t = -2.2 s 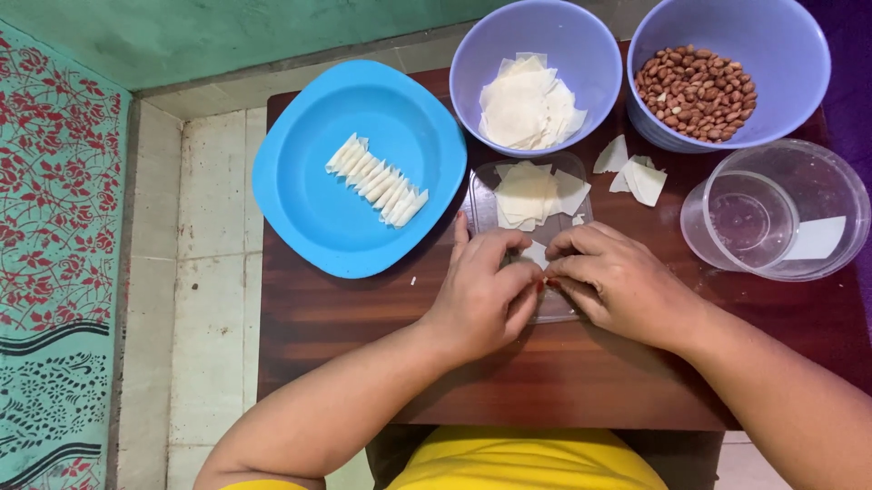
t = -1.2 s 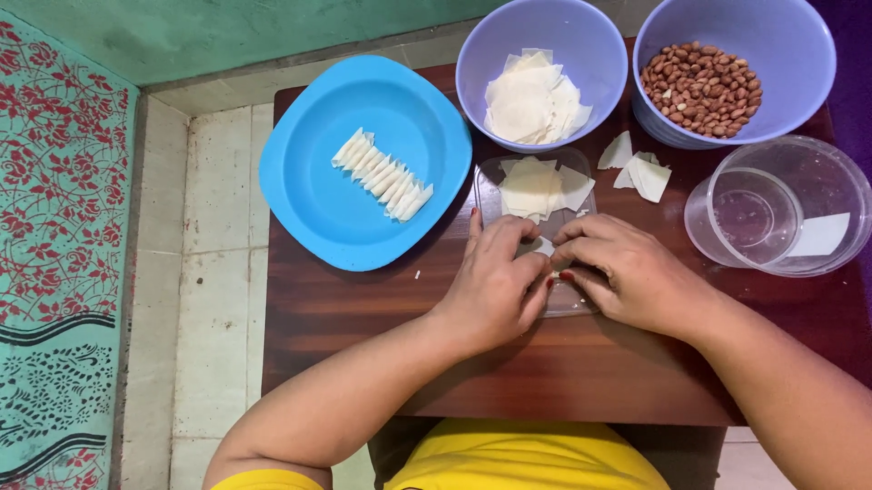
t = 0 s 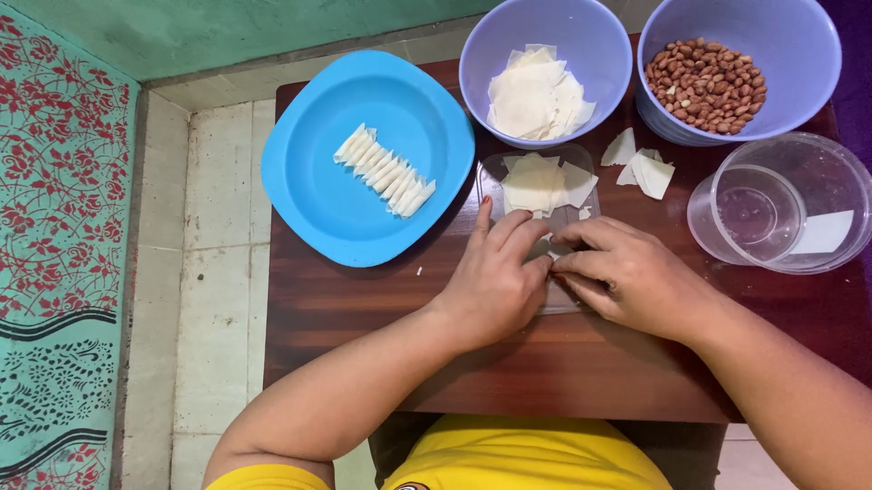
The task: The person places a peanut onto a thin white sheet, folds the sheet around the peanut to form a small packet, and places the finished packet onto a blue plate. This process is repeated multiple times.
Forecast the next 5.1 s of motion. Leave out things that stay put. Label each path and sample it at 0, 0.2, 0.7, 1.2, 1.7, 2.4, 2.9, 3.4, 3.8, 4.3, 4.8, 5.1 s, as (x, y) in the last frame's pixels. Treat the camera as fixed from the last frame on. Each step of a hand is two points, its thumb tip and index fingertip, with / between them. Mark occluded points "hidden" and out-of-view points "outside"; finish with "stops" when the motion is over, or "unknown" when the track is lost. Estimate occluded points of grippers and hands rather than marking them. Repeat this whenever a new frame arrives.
thin white wrapper sheet: (550, 249) (550, 246) (549, 245) (551, 246) (555, 247) hidden hidden hidden (565, 258) (565, 276) (571, 261) (567, 265)
left hand: (541, 266)/(545, 256) (541, 268)/(548, 257) (546, 265)/(548, 254) (547, 258)/(546, 250) (546, 254)/(550, 250) (546, 255)/(550, 249) (550, 252)/(551, 243) (556, 255)/(551, 246) (550, 266)/(549, 262) (552, 280)/(551, 287) (552, 275)/(564, 261) (550, 273)/(559, 266)
right hand: (565, 276)/(564, 270) (560, 272)/(561, 266) (560, 265)/(559, 261) (564, 269)/(558, 258) (563, 262)/(562, 256) (567, 269)/(566, 255) (567, 260)/(564, 251) (571, 259)/(564, 253) (556, 291)/(555, 249) (557, 289)/(555, 280) (559, 276)/(562, 274) (552, 281)/(558, 276)

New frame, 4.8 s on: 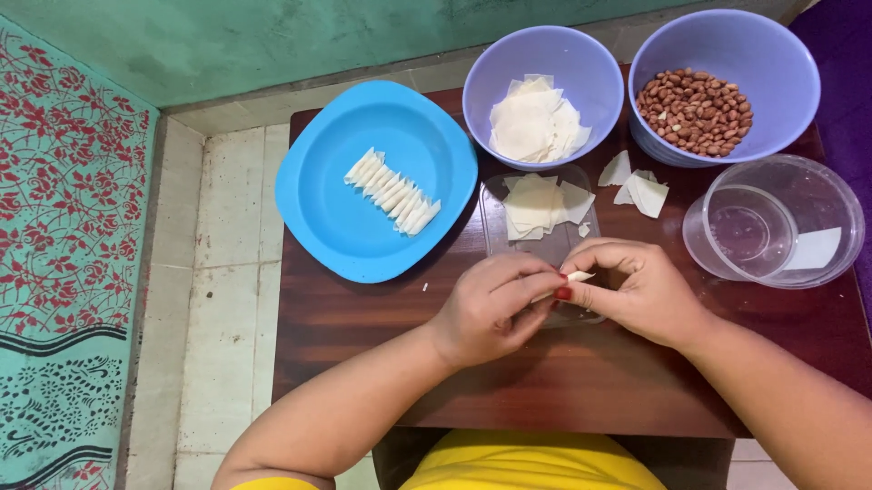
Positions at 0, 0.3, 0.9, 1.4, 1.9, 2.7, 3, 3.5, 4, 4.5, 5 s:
thin white wrapper sheet: (572, 278) (569, 282) (551, 281) (551, 275) (547, 278) (402, 156) (347, 154) (351, 161) stops
left hand: (555, 292)/(566, 278) (552, 289)/(561, 283) (547, 287)/(543, 283) (548, 285)/(553, 274) (548, 286)/(545, 279) (398, 162)/(398, 161) (339, 165)/(340, 166) stops
right hand: (562, 293)/(564, 291) (555, 297)/(560, 293) (561, 290)/(555, 280) (566, 288)/(559, 280) (569, 288)/(562, 281) (574, 284)/(566, 248) (571, 290)/(558, 258) (561, 299)/(549, 274) (558, 298)/(546, 278) stops

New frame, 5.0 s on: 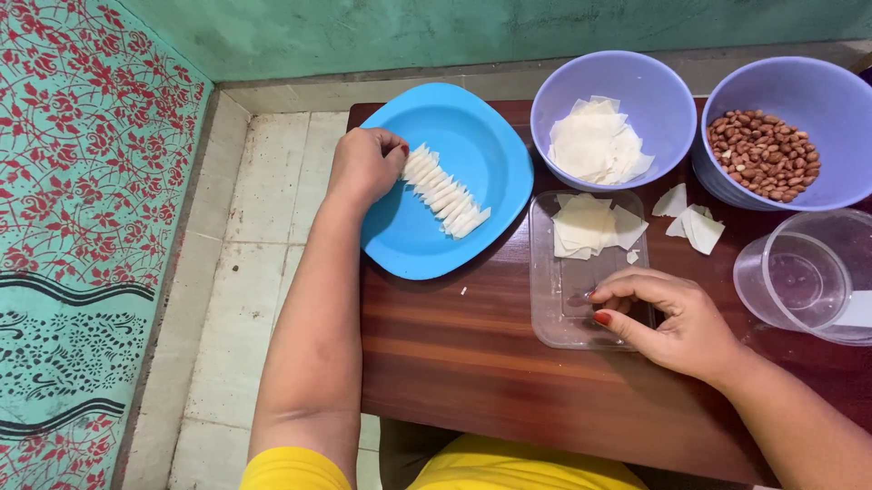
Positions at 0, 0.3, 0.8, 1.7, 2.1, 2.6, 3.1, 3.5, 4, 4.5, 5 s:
thin white wrapper sheet: hidden hidden hidden hidden (599, 236) (599, 284) (590, 271) (602, 294) (606, 285) (596, 286) (610, 296)
thin white wrapper sheet: hidden hidden hidden hidden hidden (602, 282) (602, 251) (617, 280) (598, 218) stops
left hand: (396, 156)/(401, 154) (399, 154)/(403, 153) (559, 262)/(559, 250) (598, 243)/(594, 231) (593, 227)/(597, 224) (589, 269)/(604, 270) (574, 274)/(587, 246) (593, 293)/(611, 260) (570, 248)/(597, 224) (583, 274)/(595, 269) (602, 321)/(613, 300)
right hand: (604, 321)/(597, 303) (607, 320)/(597, 302) (645, 275)/(641, 260) (648, 274)/(643, 268) (651, 275)/(646, 268) (634, 293)/(627, 258) (636, 282)/(641, 240) (632, 303)/(630, 236) (633, 291)/(636, 248) (619, 309)/(614, 301) (701, 282)/(694, 265)

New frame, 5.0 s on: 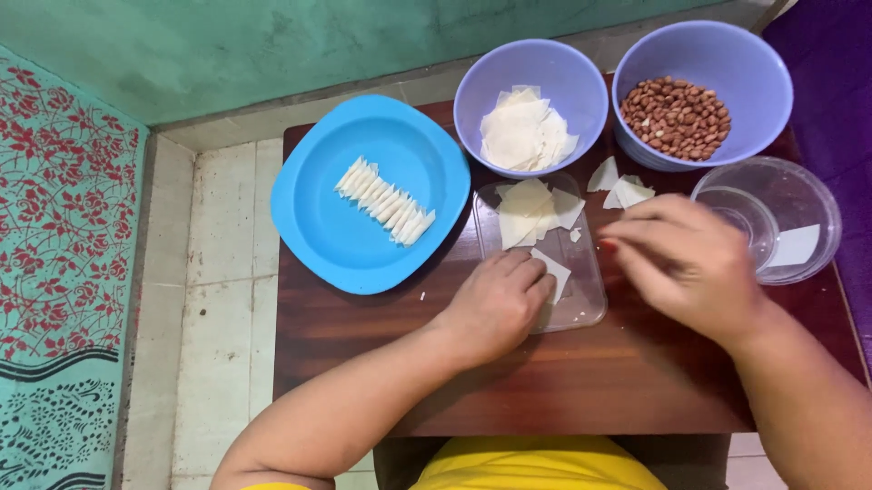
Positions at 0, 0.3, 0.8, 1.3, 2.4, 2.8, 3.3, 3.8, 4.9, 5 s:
thin white wrapper sheet: (552, 274) (548, 268) (548, 268) (548, 268) (548, 268) (533, 270) stops
left hand: (543, 298)/(549, 276) (556, 293)/(544, 282) (553, 293)/(545, 278) (552, 293)/(545, 274) (532, 297)/(525, 296) (535, 303)/(532, 294) stops
right hand: (619, 245)/(609, 230) (794, 165)/(795, 138) (667, 110)/(659, 99) (641, 113)/(637, 102) (596, 270)/(591, 258) (550, 301)/(560, 293) (547, 291)/(552, 291) stops

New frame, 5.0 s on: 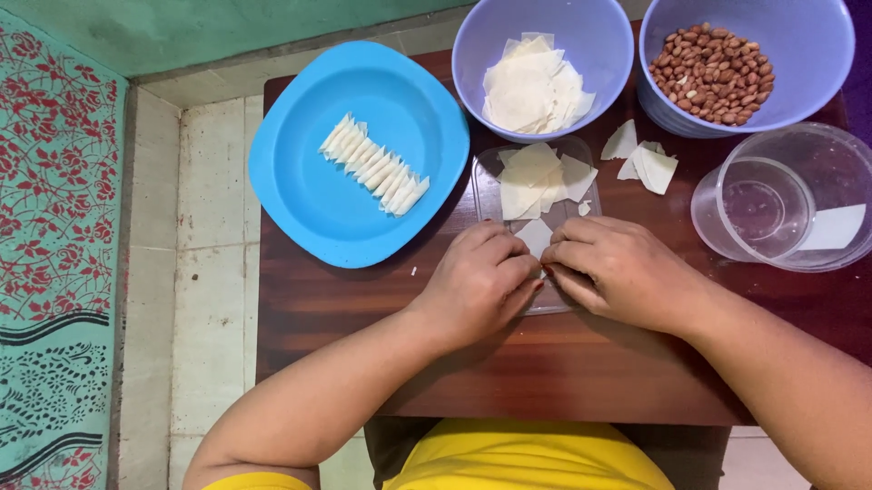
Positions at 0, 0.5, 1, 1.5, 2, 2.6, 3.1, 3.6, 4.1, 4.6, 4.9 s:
left hand: (540, 276)/(537, 265) (542, 262)/(539, 259) (537, 270)/(536, 258) (537, 266)/(535, 259) (533, 265)/(534, 258) (537, 273)/(532, 267) (536, 268)/(534, 262) (533, 262)/(533, 258) stops
right hand: (554, 266)/(559, 264) (560, 266)/(563, 267) (557, 265)/(562, 265) (559, 269)/(564, 265) (556, 266)/(558, 268) (556, 268)/(562, 268) (558, 265)/(564, 267) (558, 264)/(566, 263) (558, 265)/(565, 264) (575, 258)/(556, 261) (577, 256)/(560, 256)

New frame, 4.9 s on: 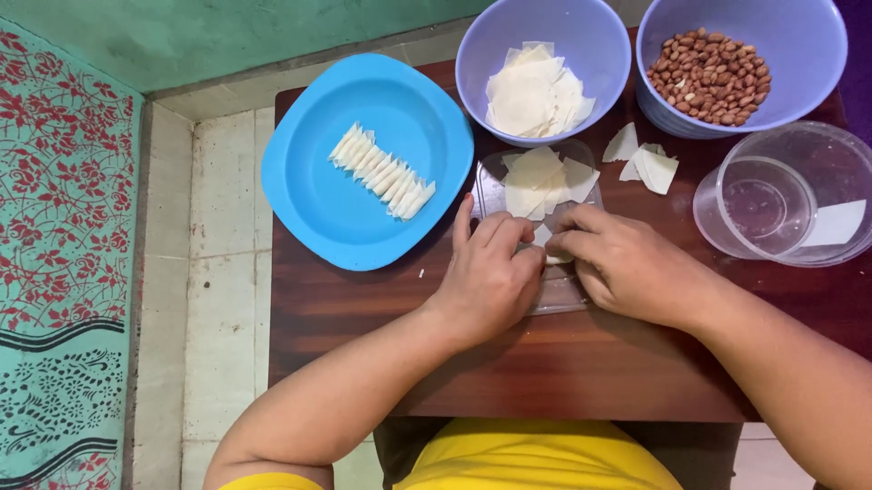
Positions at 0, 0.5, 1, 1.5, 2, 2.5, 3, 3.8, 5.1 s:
thin white wrapper sheet: (545, 245) (543, 240) (540, 240) (540, 246) (537, 246) (536, 244) (545, 250) (560, 261) (564, 254)
left hand: (536, 258)/(537, 254) (535, 256)/(538, 250) (536, 254)/(535, 248) (539, 262)/(535, 257) (535, 258)/(532, 252) (533, 254)/(529, 250) (530, 252)/(526, 248) (540, 271)/(544, 271) (546, 257)/(551, 251)
right hand: (581, 253)/(564, 254) (560, 265)/(560, 257) (560, 263)/(559, 255) (557, 263)/(560, 257) (555, 260)/(556, 256) (551, 254)/(552, 252) (552, 255)/(552, 250) (545, 285)/(539, 230) (548, 266)/(547, 263)

